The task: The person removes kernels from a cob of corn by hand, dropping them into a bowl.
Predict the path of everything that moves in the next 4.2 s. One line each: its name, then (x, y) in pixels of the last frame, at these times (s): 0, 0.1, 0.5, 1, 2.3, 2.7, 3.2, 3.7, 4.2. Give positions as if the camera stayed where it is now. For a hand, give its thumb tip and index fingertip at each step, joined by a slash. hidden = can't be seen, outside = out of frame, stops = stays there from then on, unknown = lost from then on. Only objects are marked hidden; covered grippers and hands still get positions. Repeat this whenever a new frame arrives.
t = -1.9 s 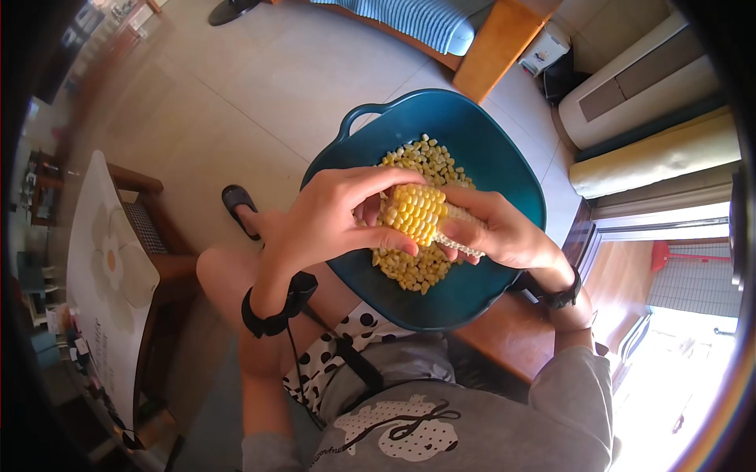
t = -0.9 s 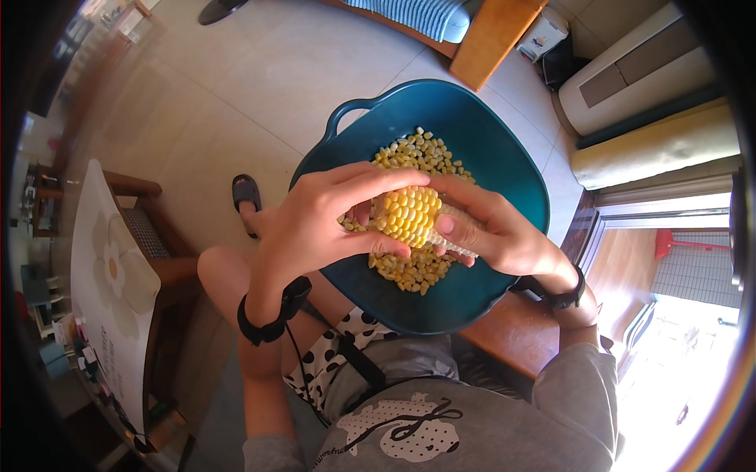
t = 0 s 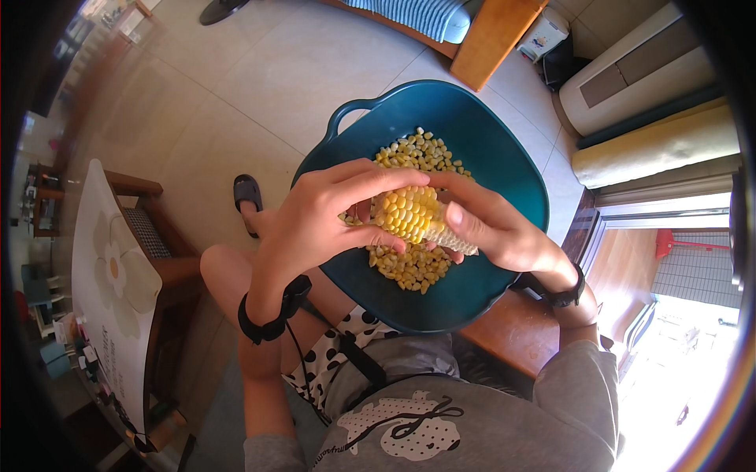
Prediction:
left hand: (401, 246)/(422, 177) (402, 246)/(423, 176) (402, 241)/(423, 174) (403, 239)/(429, 177) (403, 243)/(430, 190) (406, 245)/(434, 184) (405, 242)/(430, 181) (403, 241)/(433, 186) (415, 248)/(426, 178)
right hand: (437, 235)/(413, 193) (432, 234)/(413, 195) (429, 264)/(416, 179) (440, 206)/(418, 188) (441, 204)/(418, 200) (444, 208)/(424, 201) (441, 221)/(425, 194) (435, 238)/(423, 189) (434, 232)/(426, 184)

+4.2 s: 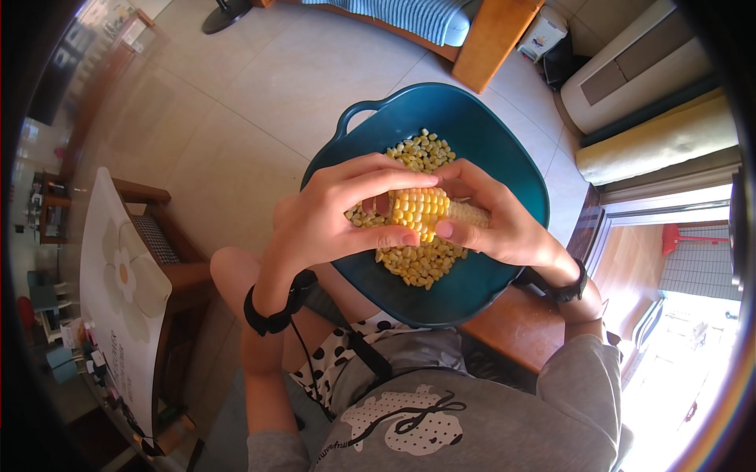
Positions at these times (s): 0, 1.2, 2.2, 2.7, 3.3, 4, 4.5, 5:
left hand: (419, 246)/(428, 179) (411, 230)/(427, 175) (408, 238)/(426, 179) (404, 236)/(420, 174) (409, 225)/(417, 170) (414, 240)/(426, 177) (410, 233)/(421, 174) (409, 234)/(421, 175)
right hand: (436, 230)/(428, 184) (436, 221)/(429, 189) (435, 219)/(432, 190) (443, 215)/(429, 189) (431, 256)/(426, 187) (435, 230)/(428, 193) (434, 233)/(426, 186) (429, 242)/(425, 187)

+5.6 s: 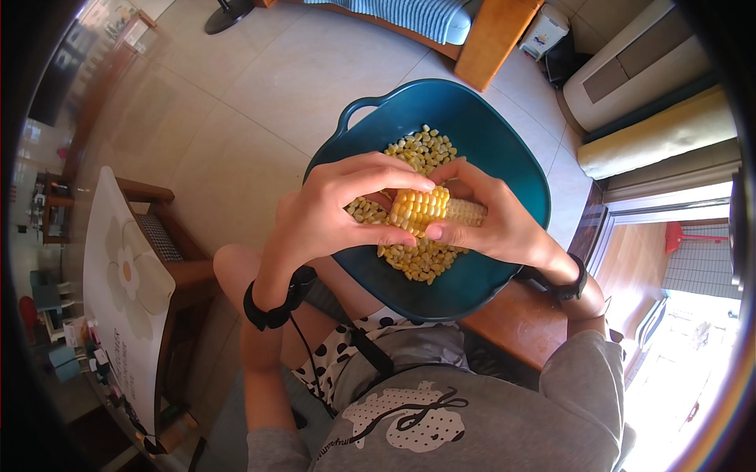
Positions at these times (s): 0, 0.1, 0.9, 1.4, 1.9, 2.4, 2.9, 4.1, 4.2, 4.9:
left hand: (412, 236)/(428, 184) (412, 238)/(427, 185) (408, 233)/(420, 179) (406, 233)/(422, 181) (421, 234)/(424, 176) (416, 231)/(423, 174) (414, 251)/(429, 184) (410, 244)/(423, 178) (410, 244)/(423, 179) (413, 227)/(418, 171)

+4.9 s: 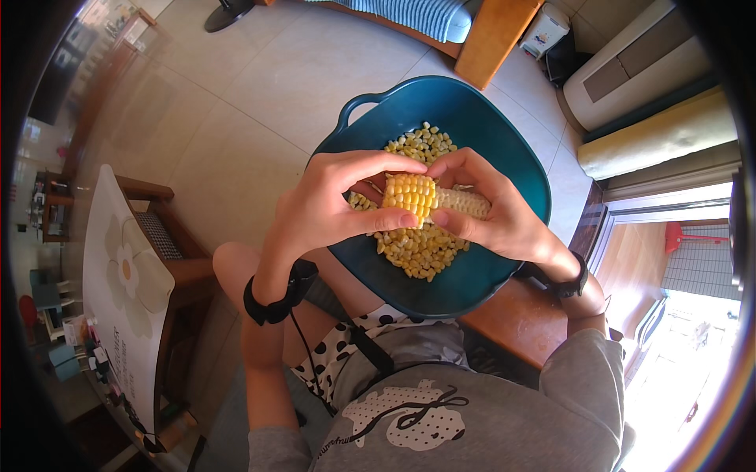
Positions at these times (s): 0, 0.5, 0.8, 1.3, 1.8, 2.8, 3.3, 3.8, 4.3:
left hand: (415, 223)/(419, 168) (414, 230)/(419, 165) (413, 233)/(423, 167) (412, 234)/(421, 165) (408, 233)/(416, 163) (414, 238)/(425, 174) (410, 237)/(421, 172) stops
right hand: (435, 220)/(435, 178) (428, 241)/(430, 172) (428, 226)/(435, 183) (440, 221)/(439, 186) (437, 236)/(434, 185) (441, 223)/(443, 189) (442, 230)/(437, 186) (430, 222)/(436, 183) (439, 218)/(434, 185)

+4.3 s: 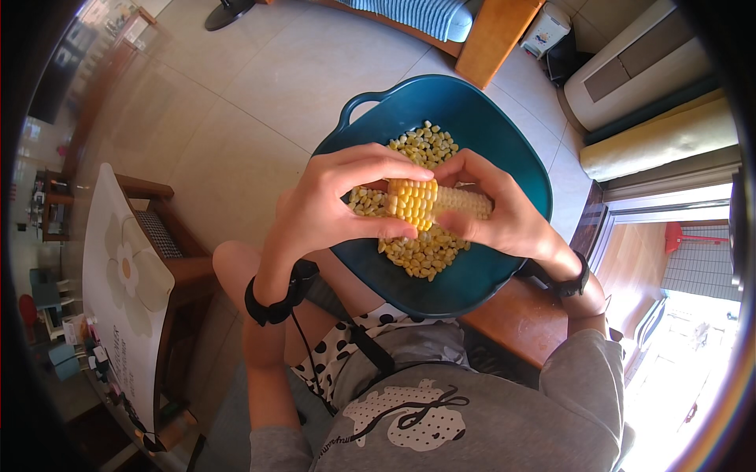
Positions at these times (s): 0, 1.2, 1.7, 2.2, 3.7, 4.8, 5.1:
partly shelled corn cob: (436, 203) (413, 188) (413, 175) stops
left hand: (412, 231)/(426, 173) (417, 222)/(412, 158) (423, 205)/(404, 147) (417, 200)/(401, 169) (424, 198)/(410, 169) (422, 197)/(408, 166) (412, 191)/(407, 165)
right hand: (441, 217)/(436, 183) (432, 219)/(427, 166) (432, 225)/(430, 153) (437, 211)/(432, 162) (436, 211)/(432, 157) stops

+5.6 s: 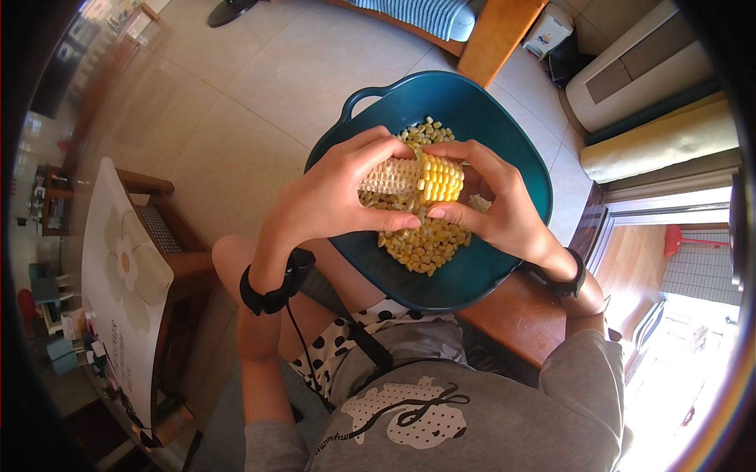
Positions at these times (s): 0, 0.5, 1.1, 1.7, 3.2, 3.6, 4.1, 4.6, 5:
left hand: (413, 210)/(410, 162) (418, 196)/(404, 164) (413, 211)/(411, 160) (423, 204)/(405, 172) (413, 209)/(407, 172) (420, 203)/(403, 173) (408, 178)/(401, 172) (420, 179)/(402, 156) (430, 209)/(407, 168)
right hand: (430, 216)/(432, 150) (430, 217)/(431, 157) (432, 208)/(434, 150) (428, 226)/(429, 164) (431, 210)/(430, 158) (430, 217)/(429, 161) (429, 215)/(429, 157) (432, 203)/(434, 156) (435, 199)/(434, 160)

